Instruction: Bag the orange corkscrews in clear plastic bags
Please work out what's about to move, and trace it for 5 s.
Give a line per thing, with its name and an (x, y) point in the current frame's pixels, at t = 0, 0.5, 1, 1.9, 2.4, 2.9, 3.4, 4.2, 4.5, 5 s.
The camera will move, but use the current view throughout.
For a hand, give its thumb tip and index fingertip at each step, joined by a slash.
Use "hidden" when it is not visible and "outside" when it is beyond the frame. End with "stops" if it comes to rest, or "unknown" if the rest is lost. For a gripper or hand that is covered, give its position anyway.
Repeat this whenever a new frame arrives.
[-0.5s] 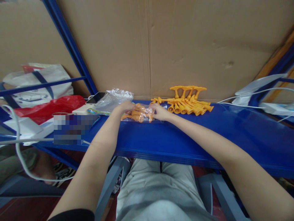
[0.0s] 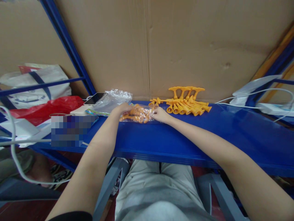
clear plastic bag of orange corkscrews: (138, 114) (139, 114) (144, 115) (143, 115) (144, 115) (146, 114) (145, 114) (142, 113) stops
orange corkscrew: (159, 101) (159, 101) (159, 101) (158, 101) (161, 100) (165, 105) (169, 113) (151, 111) stops
left hand: (134, 110)/(132, 113) (132, 109)/(131, 111) (139, 107)/(138, 111) (138, 109)/(138, 113) (139, 108)/(139, 111) (141, 107)/(142, 110) (140, 105)/(141, 108) (136, 103)/(135, 111) stops
right hand: (152, 115)/(156, 117) (153, 112)/(150, 116) (161, 106)/(161, 110) (159, 108)/(154, 108) (160, 102)/(158, 101) unknown

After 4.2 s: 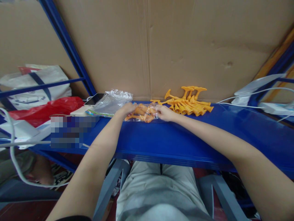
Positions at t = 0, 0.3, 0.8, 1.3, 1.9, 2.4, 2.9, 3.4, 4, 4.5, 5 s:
left hand: (137, 104)/(136, 112) (137, 103)/(136, 111) (137, 104)/(136, 112) (137, 104)/(136, 112) (148, 107)/(148, 107) (147, 105)/(147, 106) (148, 109)/(148, 110) (148, 107)/(148, 108) (149, 107)/(148, 108) (150, 108)/(149, 110) (150, 111)/(149, 111)
right hand: (154, 113)/(148, 113) (151, 114)/(149, 112) (154, 113)/(148, 109) (147, 113)/(144, 114) (148, 113)/(146, 110) (146, 113)/(144, 111) (158, 109)/(158, 111) (156, 113)/(157, 113) (151, 114)/(153, 114) (150, 114)/(155, 119) (151, 116)/(154, 117)

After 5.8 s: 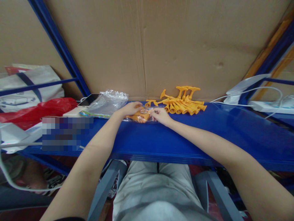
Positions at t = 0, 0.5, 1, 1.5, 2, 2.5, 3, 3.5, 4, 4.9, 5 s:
clear plastic bag of orange corkscrews: (140, 115) (140, 117) (149, 124) (149, 124) (150, 126) (155, 124) (156, 124) (156, 126) (155, 124) stops
left hand: (141, 107)/(142, 105) (140, 104)/(139, 106) (142, 105)/(142, 107) (147, 108)/(145, 107) (147, 106)/(144, 108) (146, 107)/(145, 108) (145, 109)/(143, 107) (148, 110)/(148, 108) (144, 111)/(146, 108) (139, 109)/(142, 111) (139, 108)/(142, 111)
right hand: (151, 114)/(152, 117) (156, 110)/(158, 113) (164, 104)/(164, 106) (165, 106)/(167, 113) (164, 108)/(166, 109) (170, 106)/(170, 104) (169, 108)/(170, 106) (165, 109)/(164, 109) (167, 111)/(165, 108) (167, 109)/(169, 115) (165, 108)/(169, 114)

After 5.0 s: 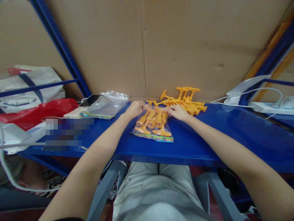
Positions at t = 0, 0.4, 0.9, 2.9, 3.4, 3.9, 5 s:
clear plastic bag of orange corkscrews: (154, 124) (155, 125) (156, 128) (231, 111) (238, 113) stops
left hand: (140, 109)/(142, 111) (142, 105)/(146, 109) (146, 106)/(149, 111) (135, 106)/(138, 103) (136, 106)/(139, 103) (136, 106)/(140, 104) (125, 108)/(120, 107)
right hand: (166, 109)/(169, 115) (164, 111)/(167, 112) (155, 113)/(158, 115) (235, 106)/(252, 105) (219, 108)/(239, 108) (218, 107)/(239, 106) (176, 109)/(172, 105)

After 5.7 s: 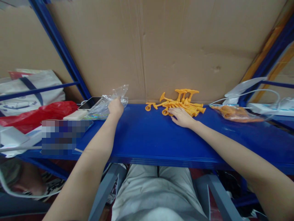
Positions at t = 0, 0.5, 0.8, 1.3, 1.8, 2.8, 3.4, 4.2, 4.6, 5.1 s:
empty clear plastic bag: (109, 102) (151, 97) (154, 107) (154, 108) (154, 108) (154, 108) (154, 108) (148, 115) (143, 114) (140, 115)
left hand: (119, 102)/(121, 98) (146, 106)/(153, 100) (156, 113)/(164, 111) (152, 112)/(161, 110) (150, 112)/(161, 109) (146, 116)/(155, 110) (153, 121)/(152, 112) (153, 120)/(149, 111) (145, 118)/(142, 113) (143, 115)/(138, 116)
right hand: (171, 116)/(166, 112) (172, 111)/(168, 102) (170, 113)/(164, 106) (173, 110)/(168, 112) (173, 111)/(169, 112) (172, 113)/(168, 114) (170, 115)/(167, 117) (170, 112)/(166, 110) (173, 113)/(168, 109) (168, 114)/(164, 112)

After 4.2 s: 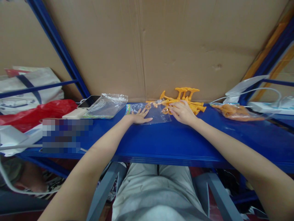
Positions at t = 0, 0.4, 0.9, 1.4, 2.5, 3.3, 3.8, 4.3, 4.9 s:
empty clear plastic bag: (148, 114) (142, 113) (140, 114) (139, 115) (138, 118) (136, 118) (137, 115) (138, 113) (137, 113)
orange corkscrew: (149, 104) (149, 104) (149, 104) (149, 104) (148, 105) (151, 104) (160, 99) (161, 102) (162, 107)
left hand: (153, 119)/(149, 110) (145, 117)/(142, 111) (143, 114)/(137, 115) (141, 113)/(134, 113) (141, 111)/(136, 112) (142, 112)/(137, 112) (142, 114)/(139, 113) (142, 111)/(140, 111) (143, 110)/(141, 107)
right hand: (171, 111)/(166, 109) (173, 112)/(168, 108) (168, 113)/(164, 110) (155, 110)/(151, 107) (151, 106)/(146, 104) (153, 109)/(151, 110) (164, 99)/(161, 95) unknown

